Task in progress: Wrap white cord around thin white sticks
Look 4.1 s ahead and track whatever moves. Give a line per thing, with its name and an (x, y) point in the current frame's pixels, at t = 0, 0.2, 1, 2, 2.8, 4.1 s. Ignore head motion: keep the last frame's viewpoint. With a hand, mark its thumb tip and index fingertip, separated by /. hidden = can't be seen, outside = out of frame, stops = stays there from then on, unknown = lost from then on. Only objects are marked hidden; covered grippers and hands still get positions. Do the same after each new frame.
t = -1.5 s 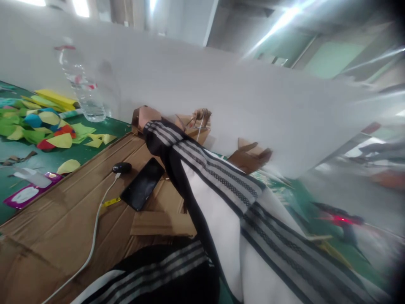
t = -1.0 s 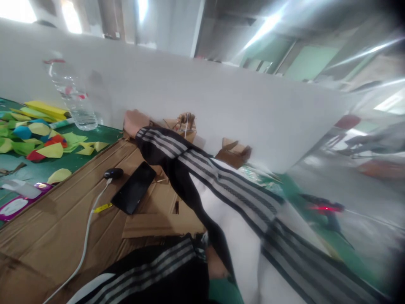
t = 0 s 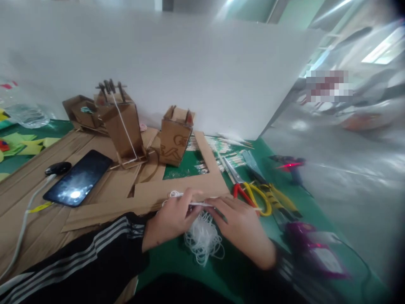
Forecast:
tangled white cord bundle: (201, 231) (204, 233) (207, 230) (207, 227) (207, 223) (208, 226)
thin cord-wrapped white stick: (201, 204) (200, 205) (218, 205) stops
left hand: (201, 207)/(201, 195) (203, 207)/(195, 185) (202, 214)/(202, 209) (207, 220)/(205, 206) (197, 195)/(194, 209) (198, 196)/(199, 205)
right hand: (209, 207)/(205, 205) (211, 209)/(206, 207) (212, 219)/(214, 216) (215, 215)/(208, 214) (216, 213)/(216, 218) (211, 221)/(204, 212)

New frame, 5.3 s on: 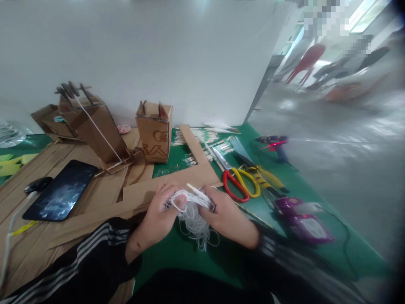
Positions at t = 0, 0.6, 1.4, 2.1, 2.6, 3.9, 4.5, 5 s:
tangled white cord bundle: (193, 216) (192, 214) (191, 214) (191, 217) (192, 215) (195, 220) (195, 223) (196, 224)
thin cord-wrapped white stick: (204, 198) (205, 192) (205, 197) (209, 195) (210, 193) (214, 195) (211, 196) (210, 196)
left hand: (187, 196)/(190, 200) (181, 187)/(175, 209) (197, 210)/(193, 197) (191, 208)/(190, 200) (196, 226)/(203, 231) (193, 219)/(199, 223) (192, 219)/(198, 222) (192, 205)/(191, 195)
right hand: (202, 205)/(200, 205) (196, 211)/(195, 185) (193, 204)/(191, 203) (198, 190)/(196, 204) (199, 192)/(195, 201) (200, 199)/(200, 203) (196, 206)/(195, 204) (195, 206)/(195, 209)

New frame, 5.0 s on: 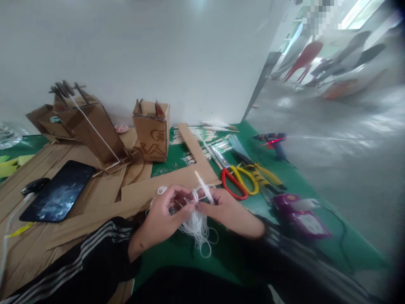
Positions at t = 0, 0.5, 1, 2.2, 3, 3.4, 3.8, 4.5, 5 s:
tangled white cord bundle: (194, 222) (195, 222) (191, 221) (187, 218) (193, 222) (193, 221) (192, 221) (182, 219) (190, 220)
thin cord-wrapped white stick: (208, 194) (208, 193) (204, 197) (205, 194) (207, 195) (206, 194) (205, 195) (200, 205) (202, 200)
left hand: (190, 203)/(189, 193) (188, 204)/(191, 196) (189, 203)/(191, 201) (172, 192)/(173, 204) (185, 209)/(194, 202) (184, 206)/(188, 206) (184, 202)/(184, 201) (169, 177)/(168, 177) (187, 213)/(189, 196)
right hand: (193, 205)/(193, 207) (196, 203)/(196, 206) (191, 208)/(189, 208) (197, 202)/(196, 203) (195, 202)/(195, 207) (194, 200)/(195, 205) (196, 203)/(196, 205) (193, 223)/(197, 221) (194, 211)/(195, 210)

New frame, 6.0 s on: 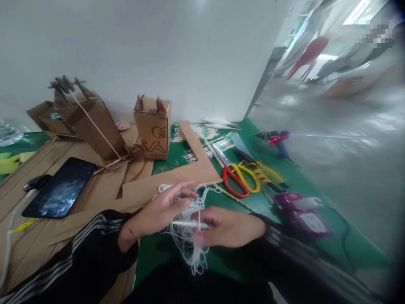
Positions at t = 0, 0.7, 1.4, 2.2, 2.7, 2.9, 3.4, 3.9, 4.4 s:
tangled white cord bundle: (189, 228) (190, 217) (189, 214) (190, 212) (189, 214) (193, 213) (191, 215) (185, 214) (184, 213)
thin cord-wrapped white stick: (196, 225) (188, 192) (180, 187) (174, 184) (157, 199) (169, 187) (173, 197) (172, 192) (171, 192)
left hand: (190, 201)/(197, 183) (182, 191)/(184, 188) (175, 190)/(179, 186) (168, 183)/(171, 182) (164, 199)/(171, 195) (182, 198)/(180, 188) (188, 197)/(187, 202) (187, 194)/(185, 199) (184, 199)/(183, 195)
right hand: (194, 239)/(202, 245) (216, 183)/(203, 190) (206, 204)/(207, 192) (202, 188)/(206, 196) (201, 193)/(204, 197) (201, 193)/(203, 198) (208, 197)/(198, 200) (198, 204)/(191, 191) (197, 202)/(197, 197)

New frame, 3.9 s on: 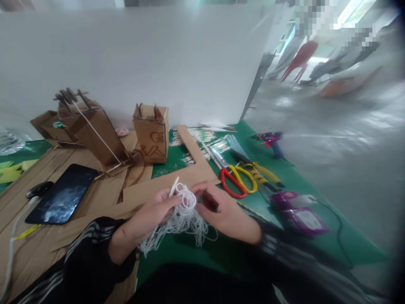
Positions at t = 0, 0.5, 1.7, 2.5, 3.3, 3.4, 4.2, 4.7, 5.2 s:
left hand: (185, 196)/(184, 200) (183, 200)/(182, 196) (177, 186)/(183, 186) (181, 200)/(188, 201) (182, 197)/(190, 191) (182, 198)/(189, 190) (189, 201)/(189, 205) (185, 197)/(189, 205) (196, 205)/(191, 198)
right hand: (197, 205)/(189, 193) (195, 203)/(195, 198) (219, 178)/(221, 182) (212, 182)/(216, 186) (208, 185)/(212, 190) (209, 185)/(212, 190) (212, 176)/(211, 183) (209, 177)/(210, 185) (204, 187)/(207, 193)

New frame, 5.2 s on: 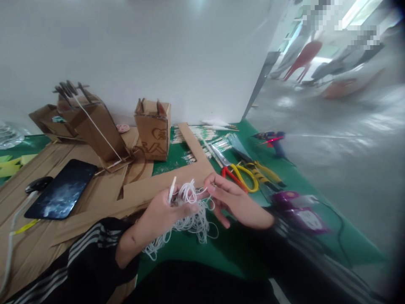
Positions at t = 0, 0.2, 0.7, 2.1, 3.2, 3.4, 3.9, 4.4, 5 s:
tangled white cord bundle: (187, 215) (187, 215) (187, 213) (186, 215) (185, 216) (189, 218) (190, 217) (190, 215) (196, 215)
thin cord-wrapped white stick: (170, 196) (168, 196) (172, 194) (176, 208) (176, 199) (175, 199) (172, 199) (172, 199) (181, 207)
left hand: (198, 203)/(192, 196) (194, 196)/(191, 196) (186, 196)/(184, 197) (182, 192)/(190, 205) (191, 193)/(191, 195) (194, 198)/(193, 197) (191, 196)/(193, 196) (190, 194)/(192, 205) (203, 207)/(207, 209)
right hand: (207, 185)/(209, 191) (208, 186)/(210, 191) (215, 183)/(219, 189) (202, 200)/(188, 190) (197, 201)/(189, 205) (198, 200)/(187, 194) (205, 194)/(192, 190) (199, 202)/(192, 188) (196, 207)/(186, 207)

